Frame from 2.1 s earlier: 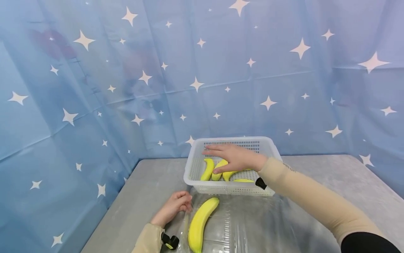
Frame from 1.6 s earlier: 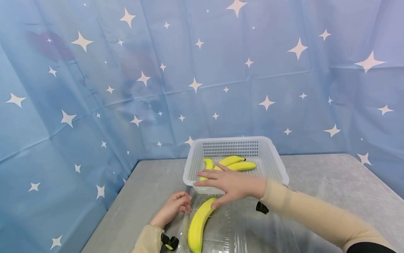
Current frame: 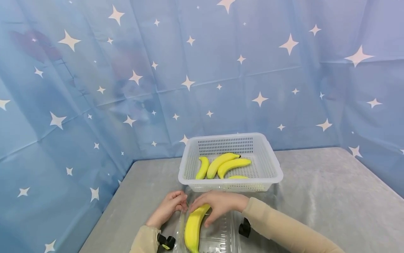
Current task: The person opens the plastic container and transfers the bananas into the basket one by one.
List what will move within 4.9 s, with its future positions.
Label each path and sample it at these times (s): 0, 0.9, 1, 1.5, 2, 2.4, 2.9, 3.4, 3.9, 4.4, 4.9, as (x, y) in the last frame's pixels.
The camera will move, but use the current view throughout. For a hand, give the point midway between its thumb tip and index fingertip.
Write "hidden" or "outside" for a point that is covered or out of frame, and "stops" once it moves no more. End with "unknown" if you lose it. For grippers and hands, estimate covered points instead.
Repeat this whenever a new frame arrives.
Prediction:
large yellow banana: (193, 224) (198, 224) (198, 224) (198, 224) (199, 223) (197, 222) (196, 220) (196, 217) stops
right hand: (202, 219) (207, 218) (207, 218) (207, 218) (207, 218) (206, 216) (206, 213) (206, 210) stops

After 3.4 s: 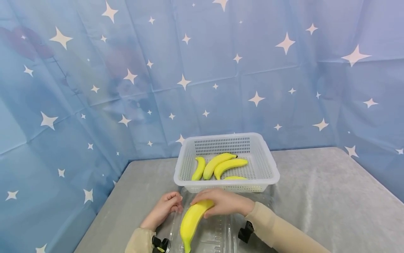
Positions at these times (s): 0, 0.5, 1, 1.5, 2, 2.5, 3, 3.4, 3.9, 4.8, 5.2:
large yellow banana: (191, 219) (190, 217) (191, 216) (190, 216) (190, 215) (192, 213) (192, 210) (193, 202) (195, 195) (200, 178) (204, 173)
right hand: (202, 211) (202, 210) (203, 208) (202, 209) (203, 207) (205, 204) (206, 201) (207, 195) (208, 189) (213, 174) (216, 170)

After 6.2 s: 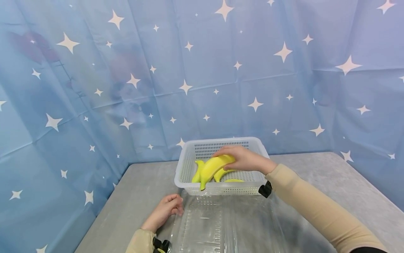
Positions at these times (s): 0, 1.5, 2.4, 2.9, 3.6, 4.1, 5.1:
large yellow banana: (213, 167) (223, 162) (221, 155) (222, 156) (220, 158) (225, 165) (233, 175)
right hand: (223, 164) (235, 160) (232, 153) (233, 153) (232, 156) (235, 162) (236, 172)

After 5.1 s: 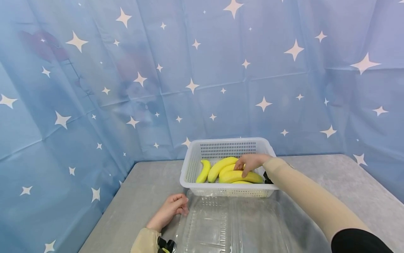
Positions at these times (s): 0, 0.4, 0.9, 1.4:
right hand: (243, 174) (243, 169) (246, 157) (263, 152)

